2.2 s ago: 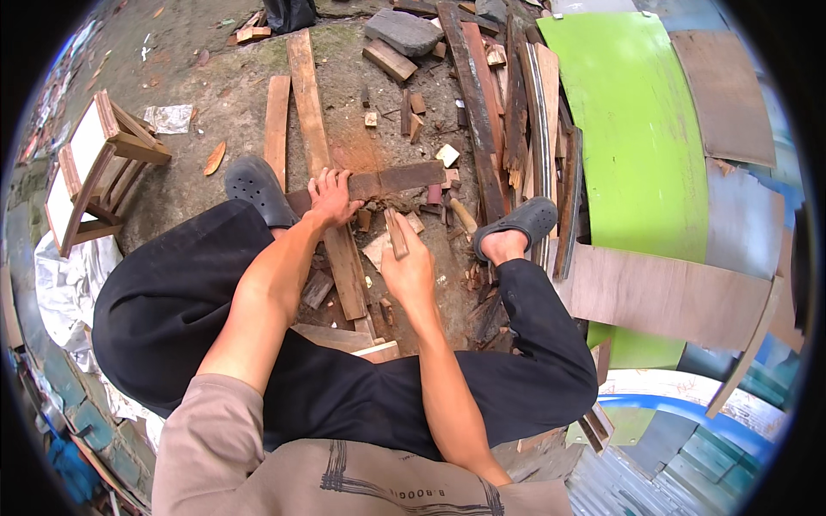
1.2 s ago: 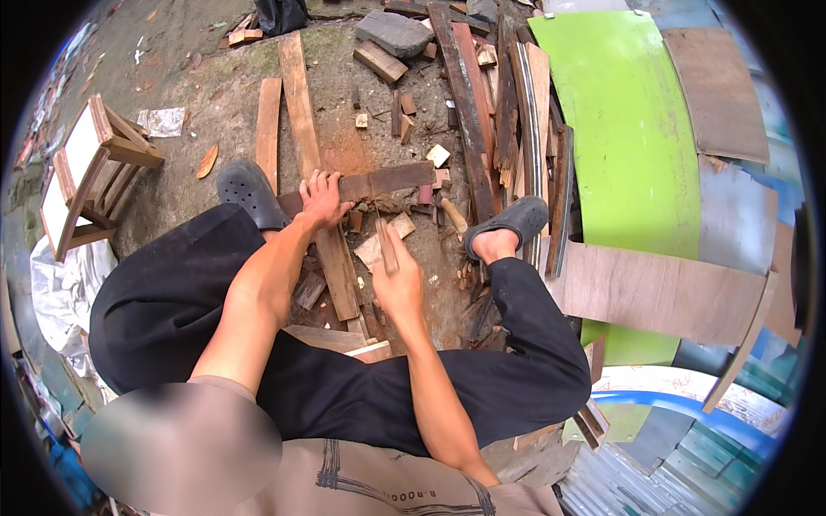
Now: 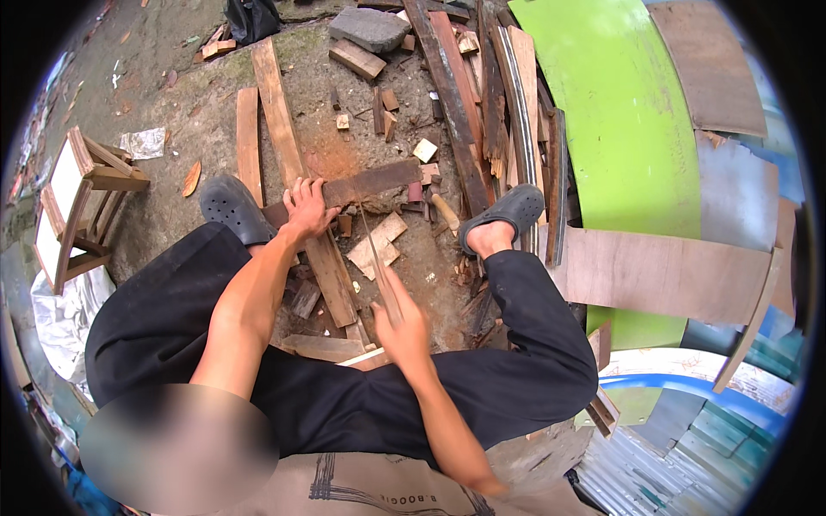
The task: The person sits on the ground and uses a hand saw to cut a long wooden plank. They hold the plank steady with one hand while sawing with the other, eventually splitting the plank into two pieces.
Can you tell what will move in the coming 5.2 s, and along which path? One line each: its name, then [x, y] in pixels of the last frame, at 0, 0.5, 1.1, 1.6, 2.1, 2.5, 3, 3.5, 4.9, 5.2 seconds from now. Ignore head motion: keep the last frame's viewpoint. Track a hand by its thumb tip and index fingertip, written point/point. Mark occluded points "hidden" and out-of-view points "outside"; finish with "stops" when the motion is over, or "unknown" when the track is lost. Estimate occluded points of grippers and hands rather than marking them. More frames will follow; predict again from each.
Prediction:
hand saw with wooden handle: [374, 253] [370, 238] [362, 201] [359, 194] [364, 202] [369, 225] [367, 224] [361, 205] [383, 264] [357, 206]
right hand: [386, 305]/[392, 263] [382, 294]/[385, 255] [368, 250]/[373, 218] [369, 247]/[374, 213] [373, 250]/[377, 214] [379, 278]/[382, 239] [378, 287]/[384, 246] [374, 274]/[378, 236] [401, 334]/[403, 289] [361, 262]/[369, 222]

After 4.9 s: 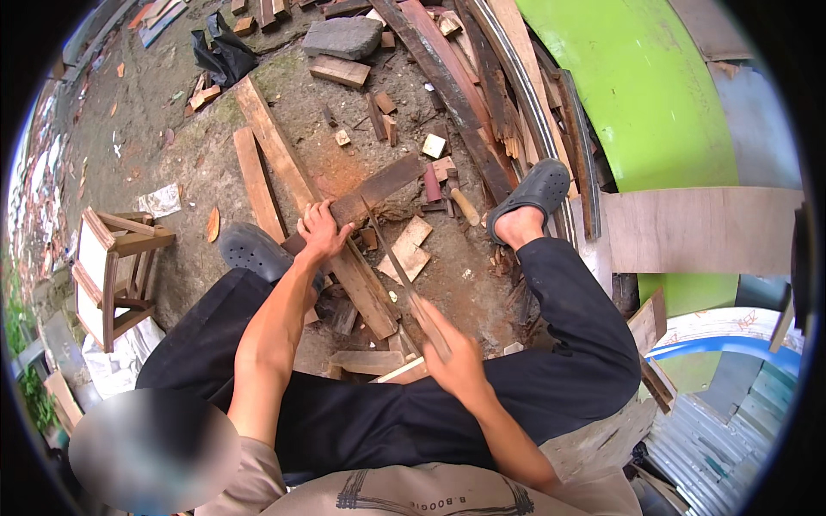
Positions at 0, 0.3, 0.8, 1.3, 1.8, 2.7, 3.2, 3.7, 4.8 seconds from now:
hand saw with wooden handle: [400, 272] [366, 217] [366, 215] [368, 212] [371, 220] [366, 208] [365, 203] [369, 216] [373, 222]
right hand: [429, 339]/[424, 294] [382, 272]/[382, 230] [383, 278]/[384, 235] [381, 266]/[383, 222] [388, 276]/[388, 230] [380, 256]/[382, 216] [381, 252]/[382, 218] [387, 272]/[386, 232] [393, 271]/[391, 232]

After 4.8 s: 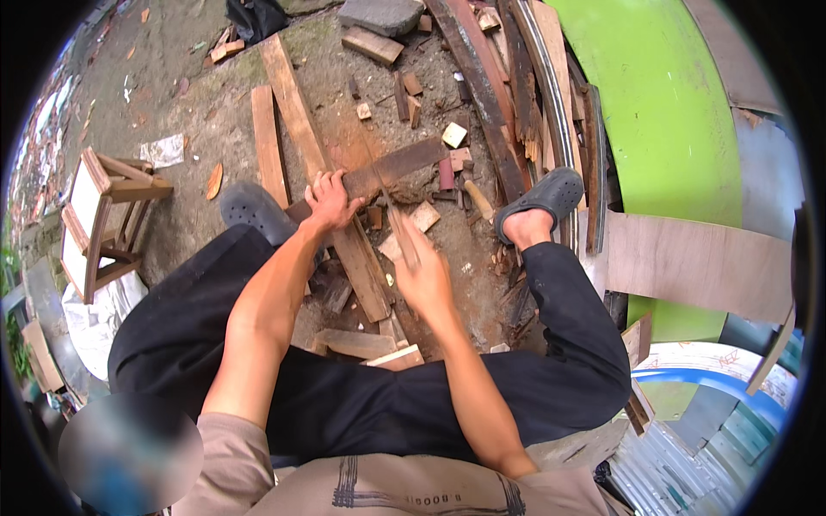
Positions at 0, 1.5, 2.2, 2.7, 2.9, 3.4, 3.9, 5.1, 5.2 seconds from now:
hand saw with wooden handle: [391, 206] [384, 189] [416, 266] [413, 262] [385, 185] [385, 186] [387, 187] [409, 255] [402, 241]
right hand: [404, 260]/[407, 220] [392, 242]/[400, 201] [436, 341]/[440, 297] [431, 338]/[436, 293] [394, 234]/[399, 198] [388, 239]/[399, 201] [393, 247]/[401, 211] [416, 305]/[423, 259] [411, 288]/[418, 244]

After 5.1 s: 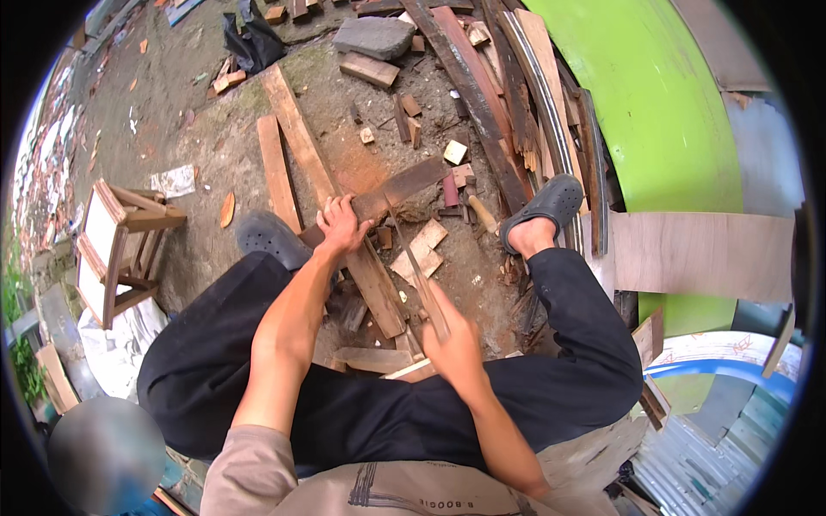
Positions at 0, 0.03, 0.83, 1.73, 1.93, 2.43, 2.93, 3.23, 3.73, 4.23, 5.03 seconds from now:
hand saw with wooden handle: [414, 264] [407, 251] [419, 274] [427, 274] [431, 286] [487, 317] [446, 303] [413, 285] [452, 280] [451, 294] [424, 299]
left hand: [369, 220]/[347, 194] [369, 219]/[347, 192] [368, 217]/[346, 191] [369, 215]/[344, 189] [377, 211]/[348, 186] [397, 207]/[370, 168] [373, 210]/[357, 179] [367, 208]/[342, 184] [370, 214]/[348, 191] [372, 225]/[356, 206] [380, 227]/[370, 208]
right hand: [425, 310]/[428, 267] [419, 295]/[423, 253] [435, 332]/[438, 290] [453, 350]/[455, 305] [457, 361]/[461, 320] [499, 381]/[517, 349] [471, 374]/[485, 330] [440, 356]/[448, 318] [473, 348]/[485, 311] [473, 357]/[482, 325] [443, 361]/[448, 327]

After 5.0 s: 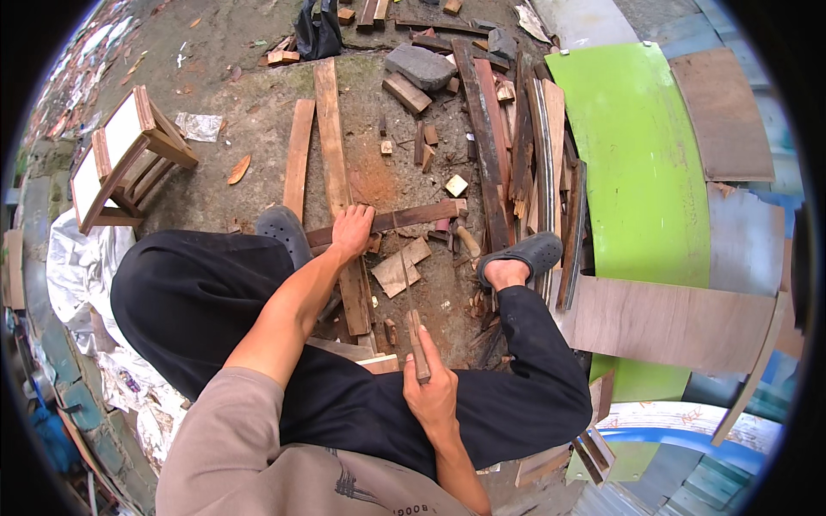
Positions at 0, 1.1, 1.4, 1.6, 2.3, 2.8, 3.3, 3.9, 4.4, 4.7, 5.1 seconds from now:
hand saw with wooden handle: [409, 294] [408, 281] [397, 229] [407, 288] [406, 251] [387, 289] [384, 281] [393, 258] [395, 276] [394, 275] [388, 253]
dark brown wooden plank: [374, 223] [372, 227] [370, 225] [368, 226] [345, 216] [336, 221] [336, 221] [350, 214] [344, 231] [344, 231] [350, 227]
left hand: [372, 236]/[369, 216] [361, 240]/[366, 212] [363, 237]/[364, 210] [360, 239]/[361, 212] [329, 237]/[327, 222] [320, 227]/[329, 210] [320, 224]/[326, 211] [353, 231]/[349, 202] [365, 240]/[369, 203] stops
right hand: [412, 357]/[425, 325] [416, 352]/[423, 316] [392, 296]/[402, 260] [406, 359]/[419, 319] [415, 312]/[420, 278] [380, 350]/[394, 318] [373, 341]/[389, 305] [394, 328]/[404, 292] [393, 352]/[405, 318] [387, 349]/[403, 317] [378, 321]/[396, 281]

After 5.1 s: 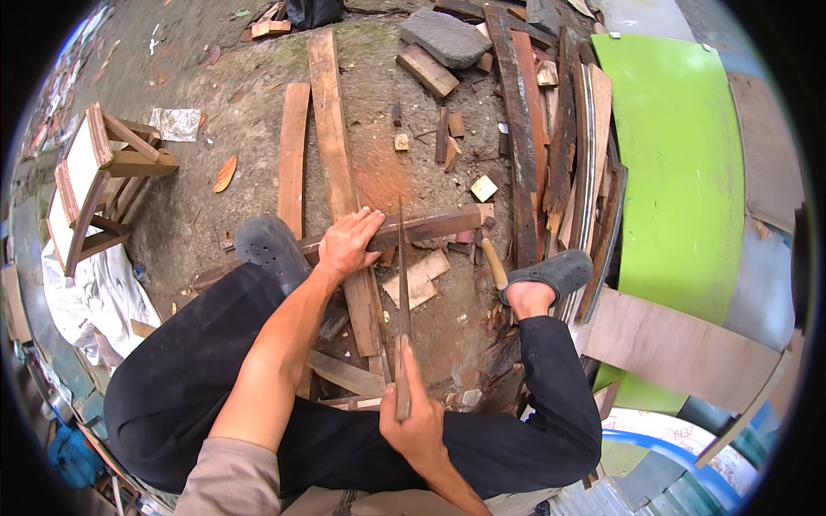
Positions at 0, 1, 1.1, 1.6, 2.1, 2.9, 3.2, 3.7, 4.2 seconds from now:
hand saw with wooden handle: [404, 310] [399, 249] [397, 249] [402, 261] [403, 243] [407, 311] [408, 253] [408, 265] [406, 252]
dark brown wooden plank: [359, 241] [365, 229] [365, 229] [367, 230] [372, 223] [369, 222] [372, 223] [367, 224] [366, 211]
left hand: [374, 253]/[380, 215] [376, 241]/[380, 208] [376, 241]/[380, 209] [377, 242]/[381, 209] [374, 237]/[378, 206] [370, 236]/[374, 206] [370, 237]/[375, 207] [369, 235]/[374, 205] [370, 226]/[368, 194]
right hand: [393, 389]/[413, 348] [392, 315]/[404, 271] [390, 314]/[402, 271] [400, 324]/[411, 280] [394, 309]/[408, 263] [393, 374]/[416, 324] [395, 323]/[411, 277] [400, 331]/[416, 284] [408, 313]/[414, 272]

